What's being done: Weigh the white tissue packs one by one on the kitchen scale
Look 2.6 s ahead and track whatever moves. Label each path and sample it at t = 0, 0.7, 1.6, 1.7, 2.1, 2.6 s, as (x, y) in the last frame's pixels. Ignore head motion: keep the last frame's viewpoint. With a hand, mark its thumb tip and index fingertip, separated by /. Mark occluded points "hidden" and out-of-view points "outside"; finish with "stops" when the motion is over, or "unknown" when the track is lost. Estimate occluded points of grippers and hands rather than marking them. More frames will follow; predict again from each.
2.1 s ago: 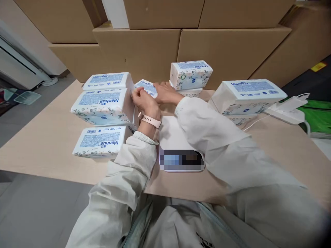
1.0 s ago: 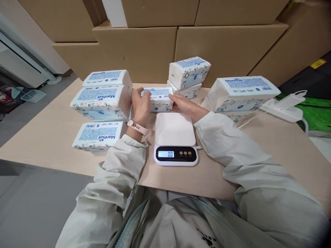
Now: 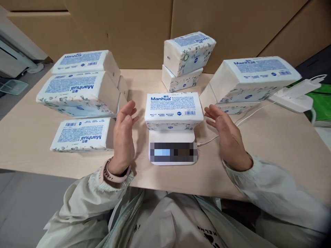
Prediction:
left hand: (129, 113)/(134, 102) (123, 112)/(137, 106) (126, 113)/(137, 108) stops
right hand: (217, 116)/(208, 104) (218, 116)/(204, 111) (220, 118)/(204, 113) stops

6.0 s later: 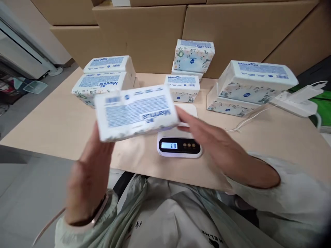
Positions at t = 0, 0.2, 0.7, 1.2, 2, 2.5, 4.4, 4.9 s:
white Manhua tissue pack: (137, 112) (173, 106) (186, 67) stops
left hand: (83, 157)/(106, 116) (143, 122)/(153, 100) (141, 113)/(151, 103) (132, 113)/(147, 106) (134, 113)/(149, 108) (134, 114)/(148, 109) (177, 70)/(168, 50) (52, 89)/(91, 83)
right hand: (185, 126)/(168, 105) (214, 112)/(199, 99) (226, 125)/(223, 108) (223, 127)/(217, 113) (224, 126)/(217, 114) (224, 126)/(217, 114) (208, 80)/(205, 67) unknown

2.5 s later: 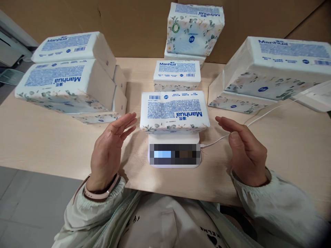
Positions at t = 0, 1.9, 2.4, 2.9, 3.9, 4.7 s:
white Manhua tissue pack: (65, 85) (65, 85) (65, 85) (155, 99) (94, 137) (94, 137)
left hand: (109, 126)/(130, 116) (165, 58)/(150, 19) outside/(44, 78) (91, 154)/(123, 105) (118, 122)/(133, 112) (120, 122)/(132, 116)
right hand: (229, 134)/(221, 117) (214, 71)/(209, 49) unknown

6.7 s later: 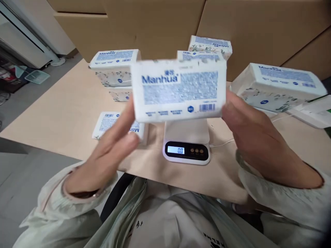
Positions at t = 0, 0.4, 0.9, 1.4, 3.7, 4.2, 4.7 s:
white Manhua tissue pack: (178, 90) (197, 119) (122, 85) stops
white Manhua tissue pack: (113, 68) (113, 68) (113, 68) (113, 68) (113, 68) (150, 87) (198, 112)
left hand: (154, 132)/(158, 101) (186, 131)/(191, 112) (141, 145)/(141, 124) (136, 143)/(141, 133) (56, 72)/(77, 63) unknown
right hand: (216, 100)/(196, 80) (227, 122)/(211, 111) (266, 162)/(273, 138) (189, 213)/(171, 193) (142, 57)/(146, 60) unknown

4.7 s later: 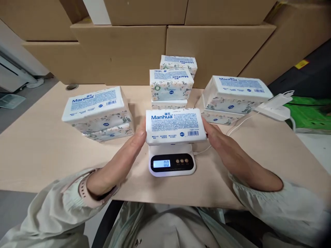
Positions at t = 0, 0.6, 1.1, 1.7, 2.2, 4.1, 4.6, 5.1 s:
white Manhua tissue pack: (174, 126) (111, 138) stops
white Manhua tissue pack: hidden hidden hidden hidden hidden hidden (107, 72) (147, 52)
right hand: (203, 133)/(188, 116) (220, 134)/(213, 120) (229, 136)/(214, 123) (223, 139)/(205, 126) (227, 138)/(207, 126) unknown

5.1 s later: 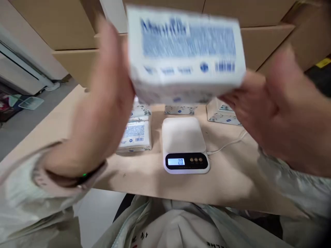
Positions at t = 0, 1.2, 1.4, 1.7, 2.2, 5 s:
white Manhua tissue pack: (185, 55) (193, 123) stops
white Manhua tissue pack: (255, 94) (255, 94) (255, 94) (255, 94) (255, 94) (215, 112)
left hand: (123, 37)/(172, 48) (160, 135)/(165, 117) (160, 134)/(165, 116) unknown
right hand: (276, 33)/(193, 67) (263, 137)/(237, 122) (260, 137)/(234, 123) (258, 137)/(231, 123) (254, 137)/(230, 124) (247, 135)/(242, 105)

